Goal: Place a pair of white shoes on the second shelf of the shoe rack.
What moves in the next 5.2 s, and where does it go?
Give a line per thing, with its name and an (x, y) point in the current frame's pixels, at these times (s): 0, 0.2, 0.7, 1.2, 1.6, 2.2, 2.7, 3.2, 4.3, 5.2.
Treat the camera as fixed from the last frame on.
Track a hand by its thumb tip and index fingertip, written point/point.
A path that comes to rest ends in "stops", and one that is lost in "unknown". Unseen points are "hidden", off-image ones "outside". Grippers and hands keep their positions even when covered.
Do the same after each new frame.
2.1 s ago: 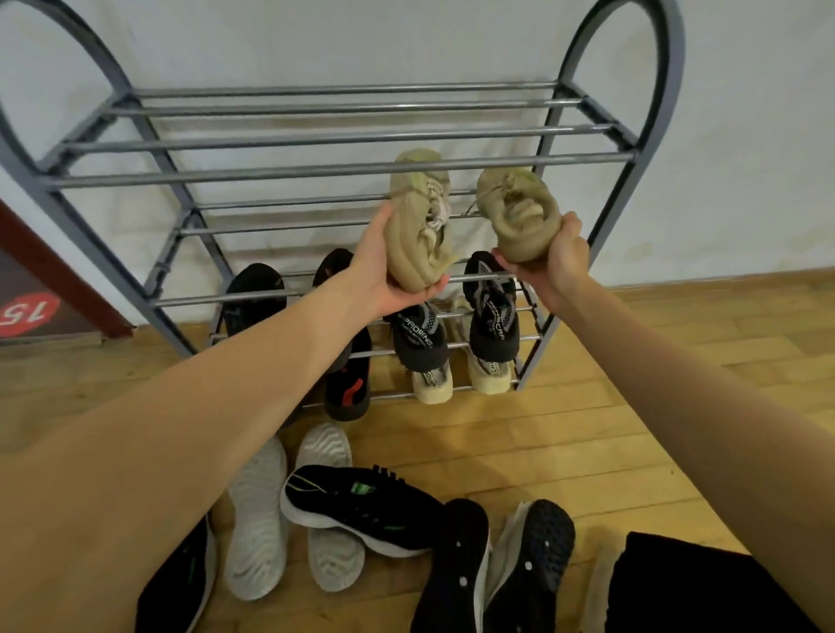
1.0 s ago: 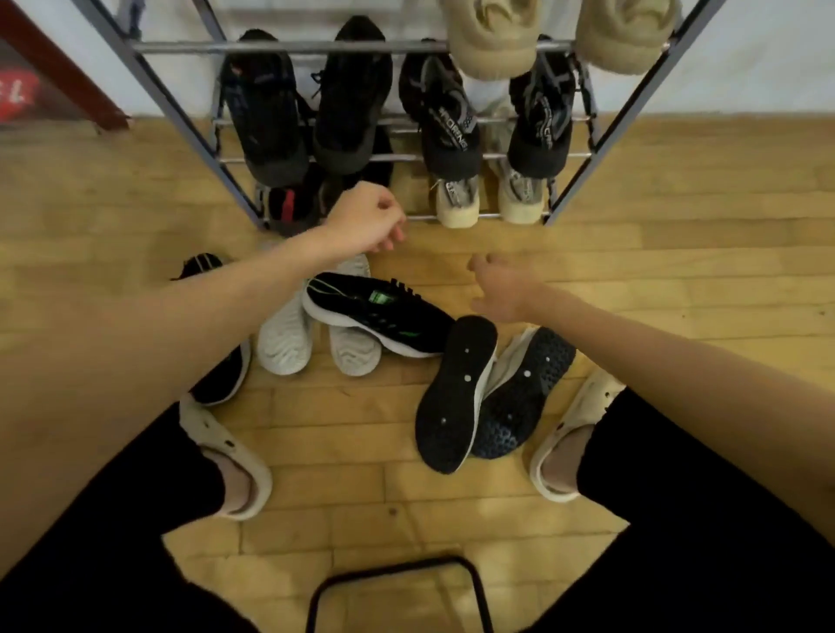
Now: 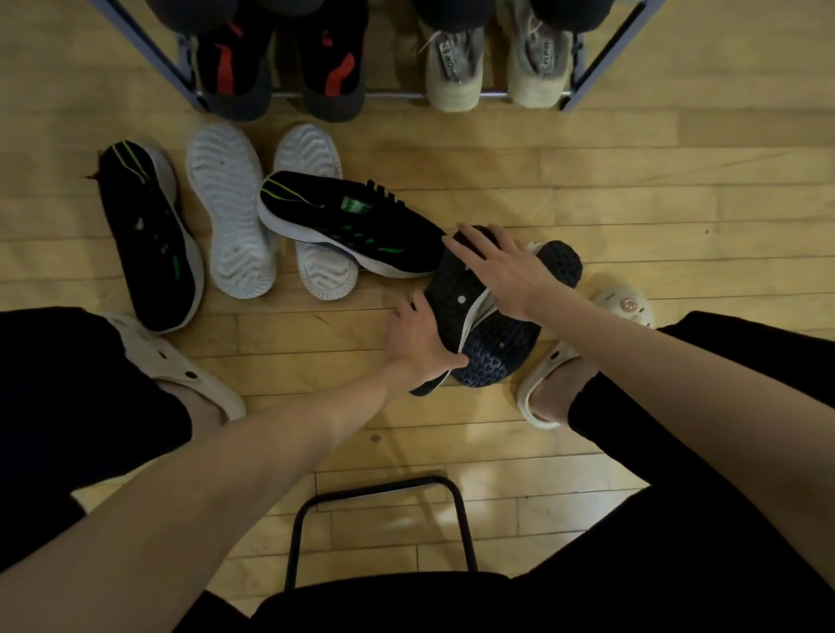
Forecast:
white sneaker with green heel tab and black sole: (506, 333) (506, 333) (538, 317) (514, 310) (387, 366) (253, 418) (267, 310) (253, 294) outside outside
white sneaker with green heel tab and black sole: (453, 300) (473, 275) (528, 201) (504, 211) (444, 130) (436, 220) (418, 247) (374, 137) outside outside
left hand: (467, 362)/(421, 302) (457, 336)/(437, 251) (500, 353)/(457, 330) (470, 323)/(451, 292) (368, 294)/(370, 256) (232, 270)/(253, 256) (289, 196)/(280, 228) (245, 190)/(244, 211) outside outside
right hand: (498, 288)/(450, 231) (515, 280)/(482, 218) (578, 260)/(620, 191) (555, 268)/(594, 210) (482, 246)/(545, 191) (464, 288)/(527, 235) (441, 271)/(443, 274) (466, 186)/(425, 179) outside outside

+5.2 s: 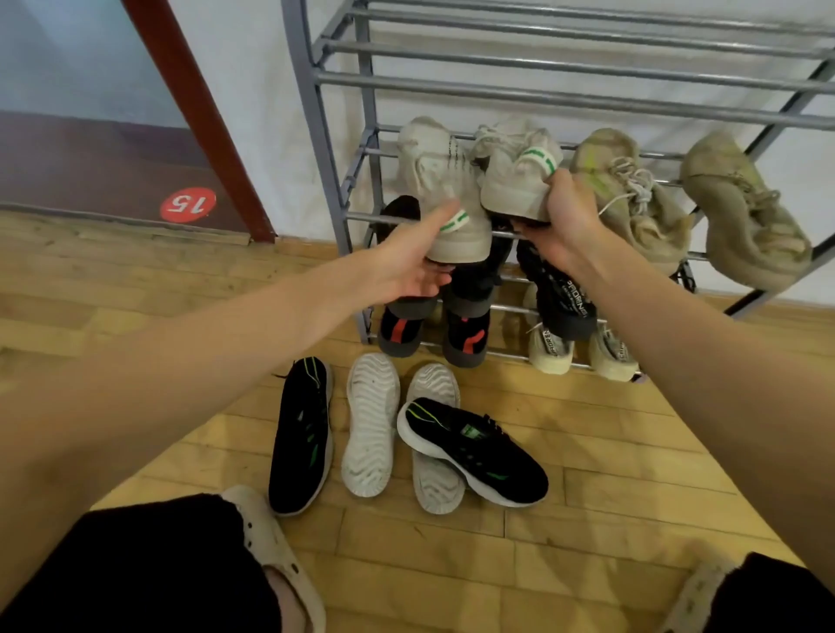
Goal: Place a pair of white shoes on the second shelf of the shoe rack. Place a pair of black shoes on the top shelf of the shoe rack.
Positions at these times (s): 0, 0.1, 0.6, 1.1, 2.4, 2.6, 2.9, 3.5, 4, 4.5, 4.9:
white sneaker with green heel tab and black sole: (444, 189) (439, 184) (403, 173) (410, 183) stops
white sneaker with green heel tab and black sole: (519, 170) (519, 169) (487, 182) (492, 196) stops
black sneaker with green stripes: (301, 435) (301, 435) (301, 435) (301, 435) (299, 411) (283, 404) (294, 415) (375, 437) (370, 436) (366, 427) (362, 429)
black sneaker with green stripes: (472, 452) (472, 452) (472, 452) (472, 452) (470, 431) (470, 425) (483, 448) (488, 446) (490, 444) (504, 459) (535, 459)
left hand: (455, 202)/(452, 245) (438, 209)/(442, 230) (392, 186)/(404, 223) (361, 377)/(369, 378) (324, 472)/(272, 429) (297, 462)/(252, 404) (269, 476)/(268, 393) (316, 433)/(364, 395) (398, 459)/(375, 483) (409, 450)/(389, 457) (346, 444)/(333, 455)
right hand: (547, 180)/(536, 174) (548, 181)/(537, 175) (513, 205)/(508, 203) (454, 421)/(450, 388) (429, 464)/(422, 397) (466, 468)/(418, 438) (508, 510)/(468, 474) (452, 511)/(509, 474) (443, 507)/(506, 472) (500, 528)/(524, 466) (535, 487)/(552, 470)

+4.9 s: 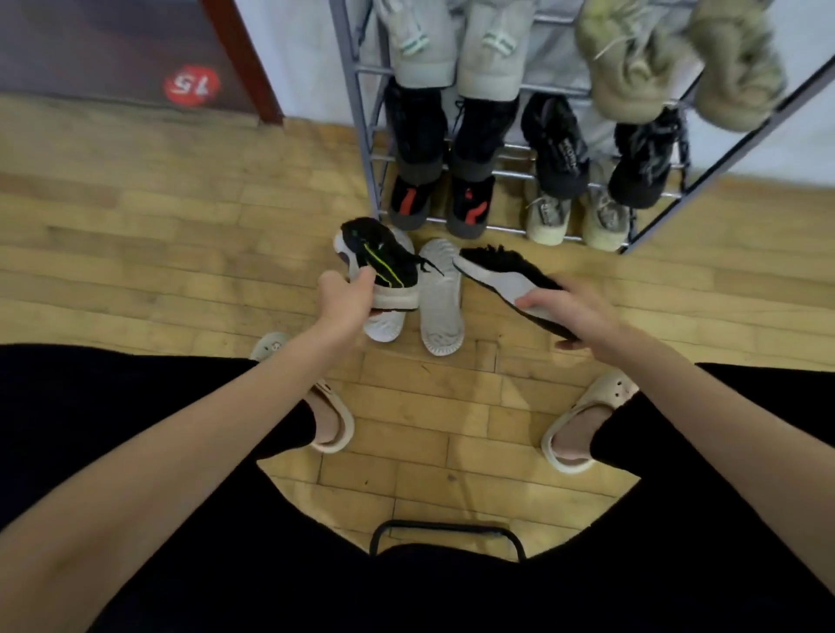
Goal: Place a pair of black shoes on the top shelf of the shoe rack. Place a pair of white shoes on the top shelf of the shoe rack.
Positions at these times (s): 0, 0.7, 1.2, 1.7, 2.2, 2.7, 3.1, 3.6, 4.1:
black sneaker with green stripes: (378, 264) (412, 20) outside outside outside stops
black sneaker with green stripes: (519, 287) (622, 21) outside outside outside stops
white sneaker with ridged white sole: (389, 307) (389, 307) (389, 307) (389, 307) (389, 307) (391, 279) (389, 283) (387, 305) (535, 120)
white sneaker with ridged white sole: (441, 298) (441, 298) (441, 298) (441, 298) (441, 298) (439, 295) (440, 289) (500, 296) (783, 118)
left hand: (367, 267)/(356, 281) (351, 34)/(362, 103) outside outside (398, 183)/(394, 160) (412, 313)/(364, 288) (412, 320)/(372, 310) (402, 300)/(369, 297) (534, 122)/(519, 62)
right hand: (515, 294)/(531, 286) (626, 102)/(675, 47) outside outside (485, 240)/(478, 192) (426, 338)/(454, 290) (418, 342)/(450, 295) (520, 295)/(500, 298) outside/(814, 127)

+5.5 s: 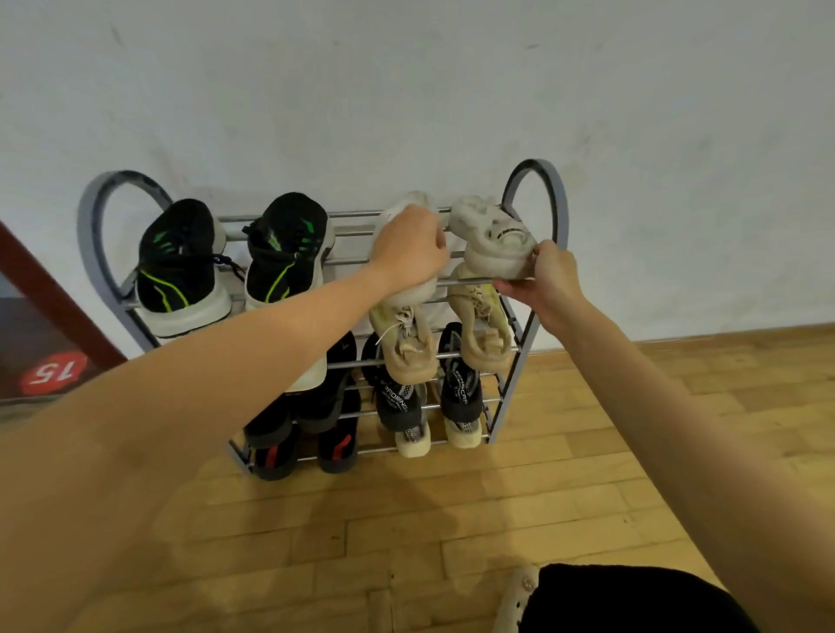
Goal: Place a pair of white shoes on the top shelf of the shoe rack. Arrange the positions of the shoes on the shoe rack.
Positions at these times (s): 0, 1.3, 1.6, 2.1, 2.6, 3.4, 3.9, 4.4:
white sneaker with green heel tab and black sole: (308, 376) (308, 376) (308, 376) (308, 376) (308, 376) (308, 376) (308, 376) (293, 339)
black sneaker with green stripes: (180, 268) (180, 268) (180, 268) (186, 262) (178, 244) stops
black sneaker with green stripes: (287, 255) (287, 255) (287, 255) (290, 252) (277, 240) (255, 240) stops
white sneaker with ridged white sole: (404, 248) (435, 228) stops
left hand: (439, 247)/(440, 251) (467, 281)/(434, 231) (338, 258)/(335, 231) (207, 332)/(182, 285) (166, 301)/(161, 263) (164, 312)/(157, 274) (221, 384)/(197, 348) (247, 376)/(225, 357)
right hand: (537, 252)/(514, 253) (495, 278)/(504, 244) (403, 308)/(403, 268) (249, 319)/(278, 256) (242, 296)/(255, 263) (212, 303)/(227, 258) (291, 385)/(301, 353) (283, 388)/(301, 352)

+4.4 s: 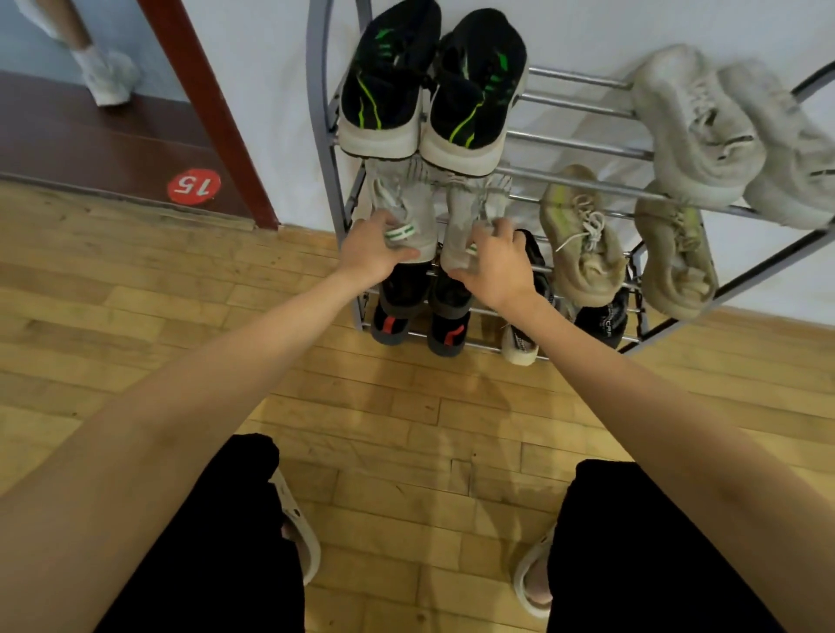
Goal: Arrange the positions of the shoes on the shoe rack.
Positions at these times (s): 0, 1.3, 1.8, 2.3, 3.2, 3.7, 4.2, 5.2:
beige sneaker: (582, 238) (582, 238) (582, 238) (582, 238) (582, 238) (582, 238) (582, 238) (610, 229)
white sneaker with green heel tab and black sole: (403, 211) (465, 232) (477, 213) (457, 222) (455, 211) (443, 214) stops
white sneaker with green heel tab and black sole: (474, 222) (549, 253) (414, 228) (390, 215) (388, 204) (384, 205) (376, 207) (376, 207)
left hand: (419, 248)/(396, 221) (446, 266)/(442, 225) (402, 243)/(402, 257) (364, 222)/(371, 241) (378, 243)/(379, 203) (372, 247)/(373, 201) (585, 293)/(567, 238) (624, 274)/(618, 262)
right hand: (453, 271)/(475, 238) (540, 319)/(571, 294) (404, 290)/(431, 260) (437, 289)/(453, 234) (437, 248)/(450, 233) (439, 259)/(446, 220) (658, 291)/(681, 256) (667, 290)/(671, 277)

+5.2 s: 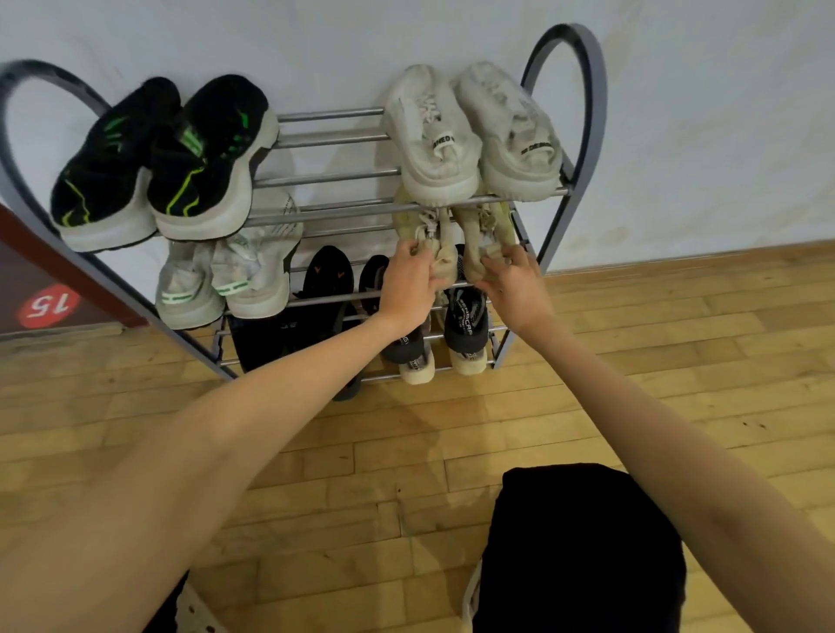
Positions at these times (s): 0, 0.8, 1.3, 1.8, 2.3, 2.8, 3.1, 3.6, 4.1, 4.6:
black sneaker with white lettering: (398, 333) (398, 333) (390, 307) (413, 303) (427, 299) (426, 293) stops
black sneaker with white lettering: (466, 317) (466, 317) (463, 306) (473, 298) (471, 296) (474, 290) stops
black shoe with dark gray sole: (258, 339) (258, 339) (258, 339) (258, 339) (258, 339) (258, 339) (255, 332) (242, 327) (237, 330) (234, 332)
black shoe with dark gray sole: (322, 294) (322, 294) (322, 294) (322, 294) (322, 294) (322, 294) (322, 294) (316, 306) (287, 319) (283, 322)
left hand: (439, 277)/(431, 267) (398, 361)/(384, 333) (422, 346)/(391, 318) (440, 336)/(412, 325) (452, 332)/(425, 316) (330, 363)/(325, 351) (282, 367)/(248, 345) (257, 357)/(237, 351) (251, 360)/(230, 351) (244, 384)/(230, 381)
right hand: (481, 281)/(486, 266) (479, 368)/(475, 345) (445, 343)/(470, 306) (457, 329)/(478, 306) (459, 332)/(478, 306) (402, 393)/(395, 366) (321, 373)/(336, 321) (292, 360)/(312, 327) (266, 365)/(291, 332) (304, 377)/(314, 348)

